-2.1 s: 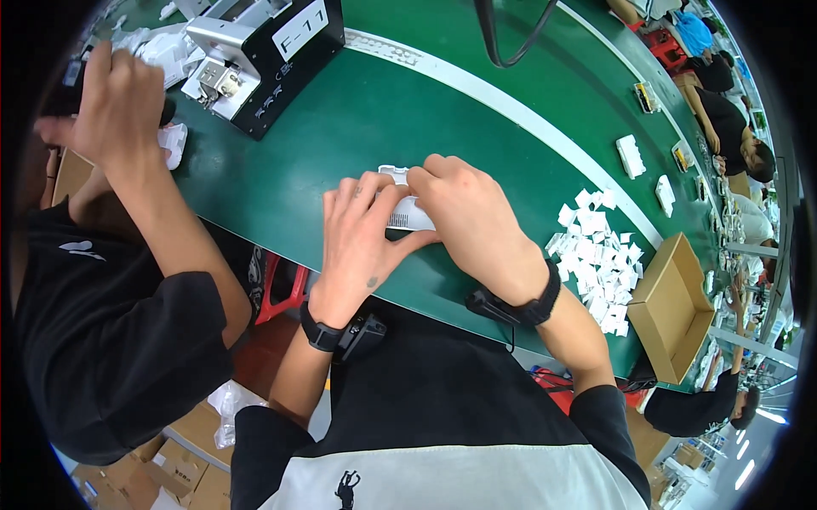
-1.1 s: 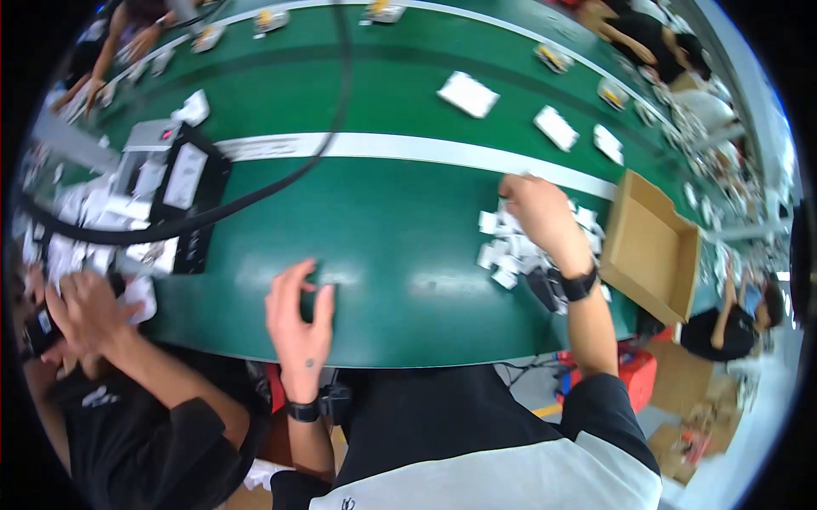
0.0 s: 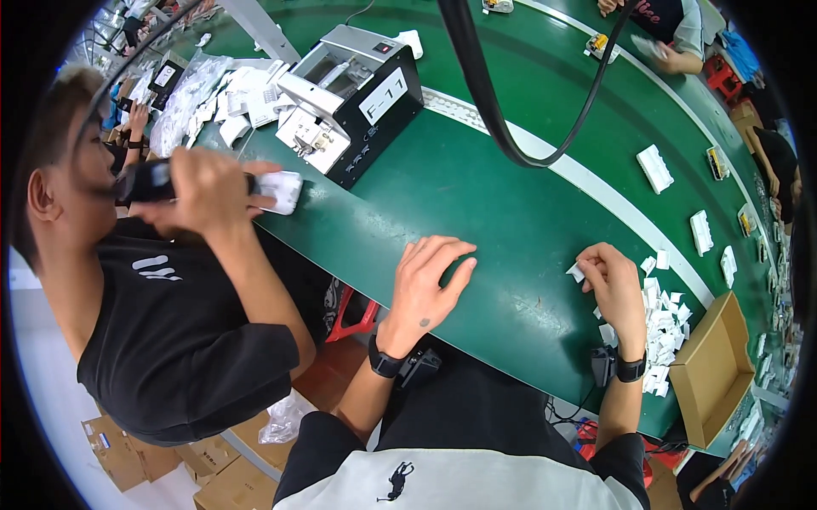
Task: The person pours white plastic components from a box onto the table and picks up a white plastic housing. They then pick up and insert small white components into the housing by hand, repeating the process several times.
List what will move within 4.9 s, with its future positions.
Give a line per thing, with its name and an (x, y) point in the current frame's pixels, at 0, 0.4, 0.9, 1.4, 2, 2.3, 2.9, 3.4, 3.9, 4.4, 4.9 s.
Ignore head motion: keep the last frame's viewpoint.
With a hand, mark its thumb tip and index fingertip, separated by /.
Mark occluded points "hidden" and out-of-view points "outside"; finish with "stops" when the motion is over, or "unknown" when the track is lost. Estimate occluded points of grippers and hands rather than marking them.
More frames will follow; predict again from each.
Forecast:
white plastic housing: (278, 193) (316, 202) (417, 234) (518, 254) (496, 248) (478, 243) (449, 236) (444, 218) (622, 140) stops
white plastic housing: (410, 43) (410, 43) (410, 43) (410, 43) (410, 43) (410, 43) (410, 43) (410, 43) (410, 43) (453, 55) (523, 116)
small white plastic component: (576, 272) (579, 278) (569, 280) (523, 268) (513, 256) (508, 250) hidden hidden hidden hidden hidden
small white plastic component: hidden hidden hidden hidden hidden hidden hidden hidden hidden (565, 254) (583, 236)
left hand: (466, 261)/(468, 248) (316, 222)/(302, 196) (407, 282)/(391, 243) (492, 296)/(493, 259) (491, 292)/(492, 254) (487, 286)/(487, 253) (466, 281)/(468, 243) (451, 273)/(458, 231) (443, 107)/(437, 87) (441, 90)/(437, 64) (506, 159)/(501, 155)
right hand: (586, 260)/(584, 260) (585, 271)/(586, 267) (579, 280)/(582, 273) (531, 266)/(534, 260) (535, 267)/(528, 254) (515, 260)/(518, 250) (492, 252)/(488, 239) (481, 245)/(477, 233) (600, 255)/(610, 246) (568, 255)/(566, 245) (589, 235)/(592, 230)

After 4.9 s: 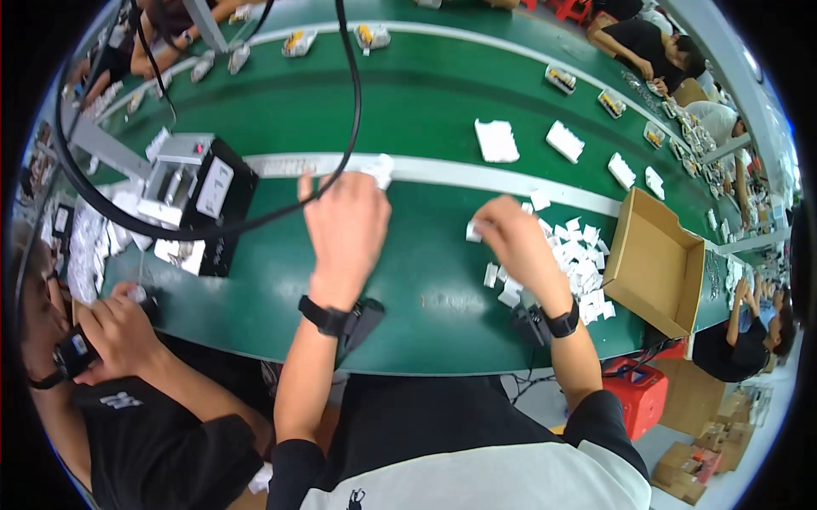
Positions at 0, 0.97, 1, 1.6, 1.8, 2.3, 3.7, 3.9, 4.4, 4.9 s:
white plastic housing: (370, 173) (407, 238) (406, 237) (410, 239) (402, 236) (444, 135) (489, 138) stops
white plastic housing: (157, 305) (157, 305) (157, 305) (157, 305) (157, 305) hidden (198, 298) (240, 295) (372, 254) (362, 262)
small white plastic component: (474, 231) (422, 239) (421, 239) hidden hidden hidden hidden hidden hidden hidden
small white plastic component: hidden hidden hidden hidden hidden hidden (508, 215) (501, 215) (452, 230) (421, 251)
left hand: (373, 192)/(367, 190) (409, 262)/(404, 235) (409, 262)/(403, 235) (418, 263)/(416, 238) (410, 260)/(408, 233) (332, 285)/(320, 264) (223, 299)/(205, 290) (237, 306)/(229, 294) (355, 275)/(351, 265) (362, 272)/(358, 264)
right hand: (479, 228)/(480, 222) (425, 235)/(428, 231) (425, 234)/(428, 231) (432, 244)/(433, 237) (424, 240)/(425, 232) (471, 165)/(469, 151) (513, 214)/(505, 196) (506, 226)/(501, 203) (457, 237)/(456, 227) (426, 248)/(419, 242)

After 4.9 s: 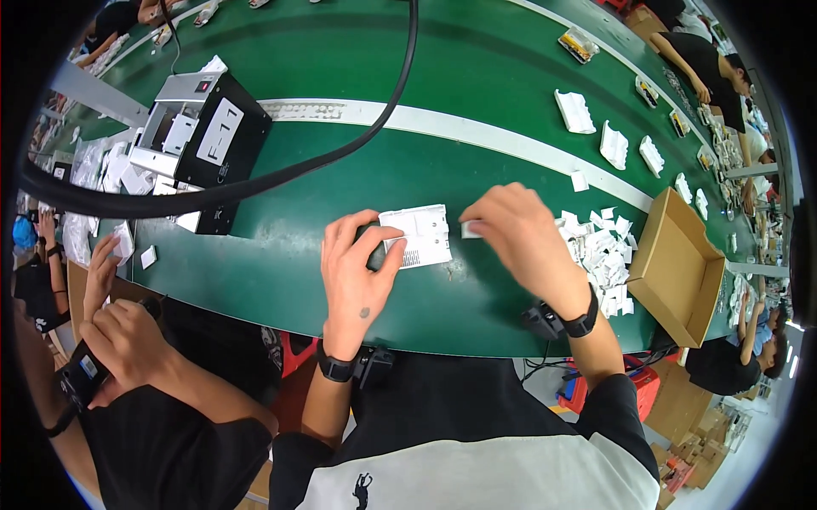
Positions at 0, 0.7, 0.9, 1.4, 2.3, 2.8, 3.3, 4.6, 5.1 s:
white plastic housing: (415, 237) (404, 238) (398, 241) (381, 239) (386, 241) (377, 229) (417, 153) (460, 91) (460, 91)
white plastic housing: (214, 65) (214, 65) (214, 65) (214, 65) (214, 65) (214, 65) (214, 65) (249, 70) (320, 121)
small white plastic component: (471, 229) (426, 237) (429, 236) (437, 233) hidden hidden hidden hidden hidden
left hand: (398, 244)/(395, 234) (402, 241)/(397, 234) (403, 238)/(398, 234) (404, 237)/(400, 234) (405, 228)/(401, 222) (411, 229)/(403, 218) (350, 251)/(333, 226) (288, 77)/(281, 74) (392, 125)/(389, 114)
right hand: (476, 227)/(471, 219) (432, 236)/(433, 232) (431, 233)/(434, 229) (440, 230)/(444, 224) (428, 228)/(434, 216) (434, 228)/(439, 217) (464, 157)/(471, 155) (559, 229)/(555, 215) (521, 201)/(533, 188)

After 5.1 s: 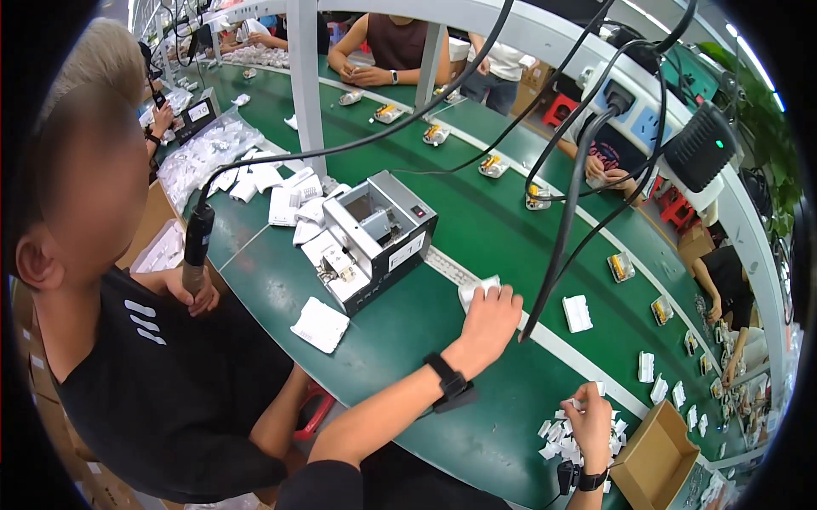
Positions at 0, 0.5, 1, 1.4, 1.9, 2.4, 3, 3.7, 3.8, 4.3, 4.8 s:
white plastic housing: (480, 293) (446, 342) (448, 353) (453, 355) (457, 355) (459, 349) (462, 348) (456, 347) (457, 347) (555, 311) (555, 311)
white plastic housing: (320, 325) (320, 325) (320, 325) (320, 325) (320, 325) (320, 325) (320, 325) (320, 325) (320, 325) (361, 330) (432, 363)
small white plastic component: (571, 403) (532, 396) (505, 387) (465, 358) (460, 360) hidden hidden hidden hidden hidden hidden
left hand: (504, 315)/(507, 305) (462, 374)/(467, 361) (457, 384)/(458, 357) (454, 380)/(453, 352) (451, 379)/(451, 354) (453, 376)/(455, 352) (459, 369)/(465, 345) (450, 366)/(456, 341) (449, 366)/(458, 345) (367, 362)/(375, 333) (421, 389)/(427, 377)
right hand: (566, 405)/(580, 397) (534, 395)/(537, 398) (512, 388)/(513, 382) (468, 358)/(472, 354) (462, 361)/(466, 354) (459, 355)/(464, 351) (473, 350)/(482, 344) (472, 346)/(473, 336) (472, 350)/(475, 343) (573, 333)/(580, 318) (550, 405)/(557, 396)

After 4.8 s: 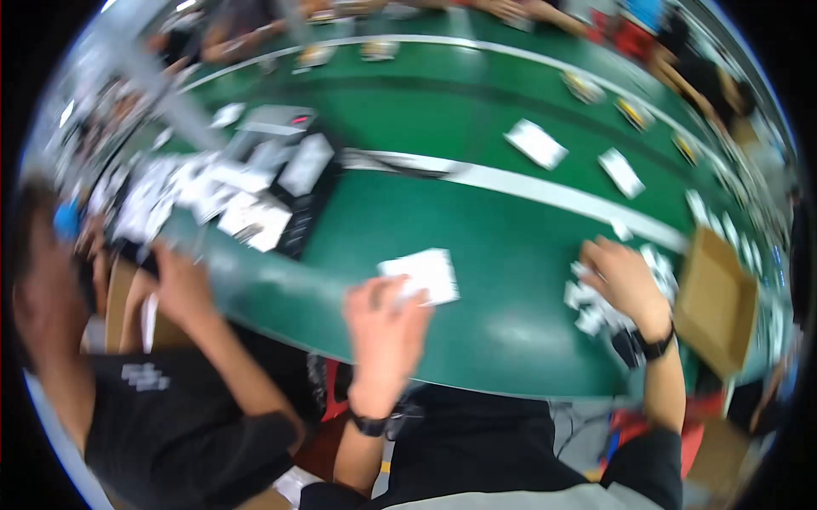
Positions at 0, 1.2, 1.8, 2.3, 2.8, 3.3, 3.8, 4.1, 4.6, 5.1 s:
white plastic housing: (420, 278) (431, 281) (426, 281) (419, 281) (420, 276) (422, 275) (424, 275) (413, 274) (421, 271) (486, 180)
white plastic housing: hidden hidden (236, 271) (236, 271) (236, 271) (236, 271) (236, 271) (236, 271) (236, 271) (325, 267)
small white plastic component: (581, 269) (552, 272) (536, 258) (439, 283) (441, 276) (451, 276) hidden hidden hidden hidden
left hand: (424, 312)/(423, 295) (437, 313)/(437, 299) (437, 309)/(426, 277) (434, 306)/(423, 272) (434, 304)/(425, 272) (445, 307)/(437, 277) (442, 306)/(434, 278) (428, 307)/(419, 280) (427, 300)/(425, 272) (346, 290)/(331, 262)
right hand: (586, 278)/(591, 265) (555, 272)/(560, 257) (543, 258)/(532, 255) (440, 283)/(437, 273) (441, 277)/(443, 268) (460, 269)/(459, 263) (450, 278)/(450, 270) (433, 275)/(436, 267) (443, 270)/(442, 264) (524, 181)/(521, 168)

